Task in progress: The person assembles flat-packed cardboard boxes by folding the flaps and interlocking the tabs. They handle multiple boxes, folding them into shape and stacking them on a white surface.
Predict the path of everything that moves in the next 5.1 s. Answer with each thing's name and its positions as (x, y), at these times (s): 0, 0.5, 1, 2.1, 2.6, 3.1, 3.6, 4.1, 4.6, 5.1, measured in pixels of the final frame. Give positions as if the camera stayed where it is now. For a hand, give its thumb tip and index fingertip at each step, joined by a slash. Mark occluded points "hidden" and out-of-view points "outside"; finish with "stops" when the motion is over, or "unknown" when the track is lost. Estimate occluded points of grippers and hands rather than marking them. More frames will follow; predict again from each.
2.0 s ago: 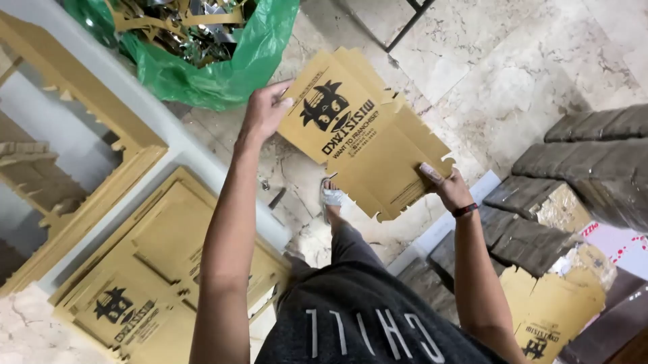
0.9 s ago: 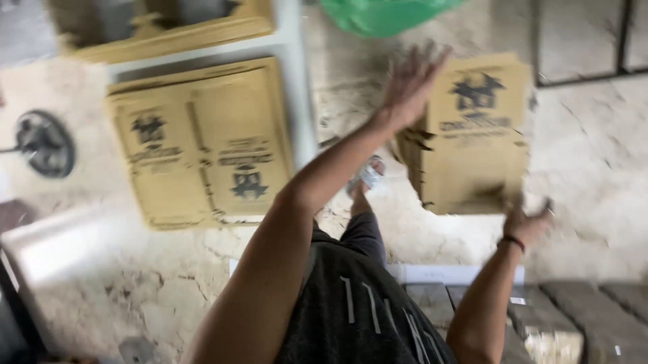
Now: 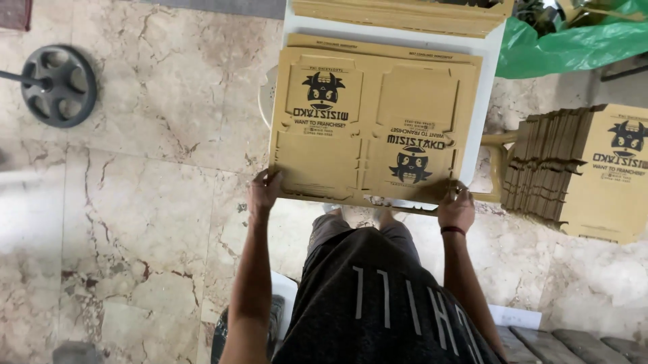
die-cut cardboard sheet frame: (371, 129) (364, 126) (378, 126) (359, 136) (362, 134) (362, 132) (363, 123) (362, 124) (362, 122) (364, 128)
left hand: (282, 174)/(274, 169) (274, 173)/(272, 172) (299, 194)/(281, 155) (288, 194)/(285, 186) (286, 193)/(283, 193) (283, 197)/(282, 195) (285, 195)/(282, 194) (285, 194)/(283, 194) (284, 195)/(282, 194) (287, 182)/(285, 165)
right hand: (449, 193)/(457, 187) (447, 194)/(459, 189) (416, 215)/(444, 193) (429, 212)/(433, 204) (447, 215)/(447, 196) (449, 177)/(455, 178) (451, 159)/(459, 162) (459, 158)/(462, 159) (461, 159)/(469, 159) (392, 213)/(375, 217)

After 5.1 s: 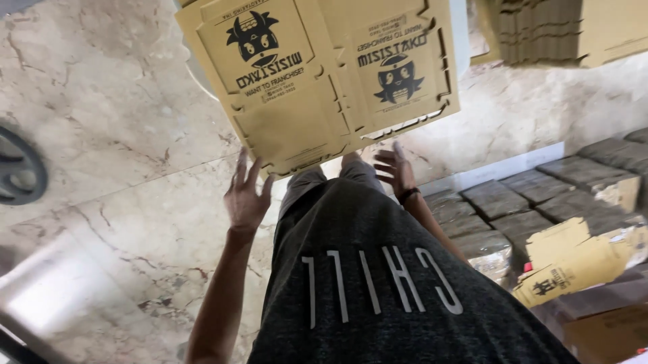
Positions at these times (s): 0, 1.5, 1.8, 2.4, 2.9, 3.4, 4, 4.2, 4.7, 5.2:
bunch of printed cardboard box blanks: (275, 83) (269, 81) (271, 81) (272, 86) (271, 85) (268, 80) (268, 85) (270, 88) (274, 91) (280, 100)
left hand: (276, 173)/(265, 157) (320, 138)/(323, 89) (317, 139)/(324, 91) (252, 126)/(233, 88) (244, 104)/(234, 81) (232, 108)/(231, 86) (236, 119)/(233, 85) (240, 117)/(236, 93) (236, 119)/(236, 96) (237, 132)/(241, 103)
right hand: (396, 142)/(379, 152) (337, 132)/(336, 143) (343, 139)/(338, 148) (390, 140)/(405, 119) (398, 133)/(398, 131) (454, 92)/(466, 88) (430, 64)/(451, 29) (440, 44)/(416, 4) (452, 47)/(431, 31) (452, 68)/(446, 47)

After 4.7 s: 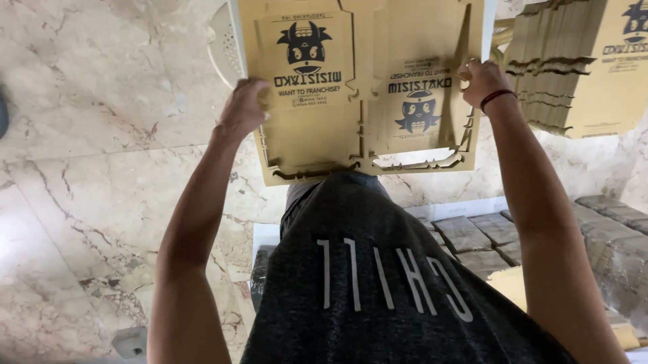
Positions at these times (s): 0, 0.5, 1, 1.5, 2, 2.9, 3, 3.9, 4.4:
die-cut cardboard sheet frame: (364, 81) (369, 91) (369, 93) (399, 72) (404, 71) (395, 66) (386, 70) (379, 75) (378, 71)
bunch of printed cardboard box blanks: (309, 93) (313, 103) (316, 101) (342, 88) stops
left hand: (265, 111)/(270, 89) (265, 124)/(273, 97) (270, 109)/(269, 101) (242, 79)/(263, 59) (265, 85)/(277, 88) (248, 69)/(262, 57) (267, 80)/(275, 67) (264, 86)/(276, 51) (273, 85)/(278, 63)
right hand: (476, 93)/(459, 74) (472, 111)/(468, 91) (474, 102)/(468, 86) (552, 70)/(554, 57) (537, 80)/(525, 75) (548, 73)/(535, 53) (499, 79)/(488, 57) (464, 89)/(464, 62) (472, 89)/(472, 66)

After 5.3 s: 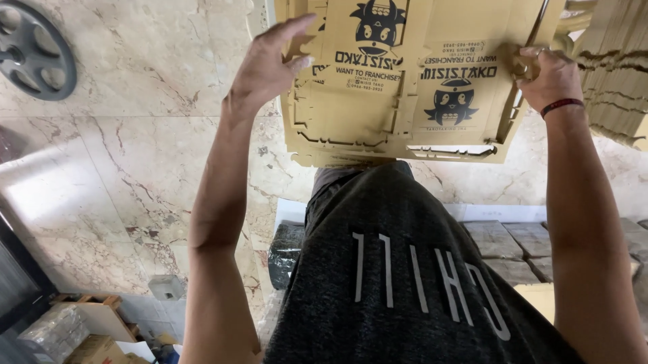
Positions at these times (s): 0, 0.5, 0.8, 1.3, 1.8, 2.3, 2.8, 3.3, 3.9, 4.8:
left hand: (310, 64)/(313, 14) (300, 66)/(317, 59) (304, 69)/(302, 33) (284, 61)/(302, 43) (290, 65)/(304, 36) (287, 77)/(294, 37) (288, 75)/(293, 44) stops
right hand: (521, 85)/(524, 54) (518, 79)/(520, 55) (523, 81)/(522, 56) (513, 79)/(519, 54) (520, 85)/(522, 54) (518, 85)/(521, 58) (520, 83)/(517, 54) (533, 82)/(519, 52) (524, 79)/(520, 51) (543, 79)/(537, 53)

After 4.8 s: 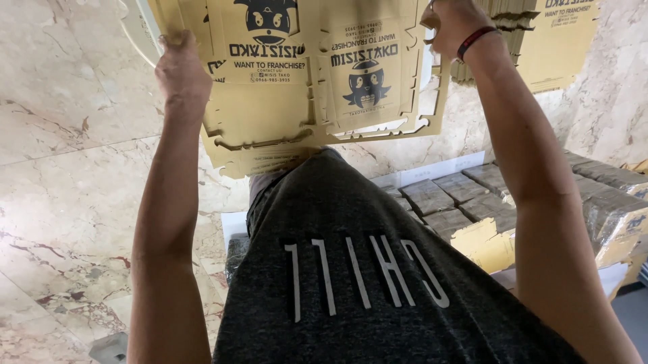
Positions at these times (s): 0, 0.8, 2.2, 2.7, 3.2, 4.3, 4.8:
die-cut cardboard sheet frame: (318, 40) (312, 48) outside outside outside outside outside
left hand: (193, 77)/(189, 41) (188, 76)/(190, 44) (133, 39)/outside outside outside (206, 34)/outside (236, 93)/(198, 54)
right hand: (439, 48)/(428, 25) (410, 57)/(408, 27) outside outside outside (408, 9)/outside (320, 133)/(320, 141)

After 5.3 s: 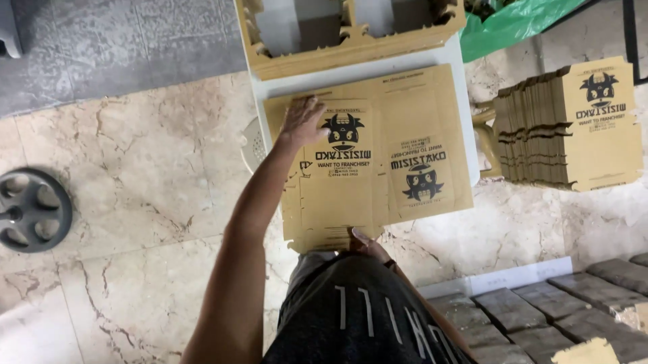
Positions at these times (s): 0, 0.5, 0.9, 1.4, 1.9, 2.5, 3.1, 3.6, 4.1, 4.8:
bunch of printed cardboard box blanks: (336, 172) (321, 188) (326, 160) (368, 198) (544, 144) (588, 117) (598, 120) stops
left hand: (333, 126)/(329, 103) (304, 139)/(299, 113) (286, 125)/(274, 96) (320, 177)/(315, 151) (536, 90)/(538, 68) (584, 84)/(579, 44) (615, 55)/(623, 15) (318, 175)/(290, 168) (301, 189)/(286, 180) (295, 190)/(280, 181)
right hand: (348, 246)/(347, 229) (348, 237)/(350, 234) (395, 181)/(389, 177) (425, 202)/(420, 204) (575, 188)/(577, 191) (601, 164)/(618, 170) (638, 165)/(644, 176) (465, 180)/(469, 176) (451, 173)/(463, 168) (453, 175)/(458, 173)

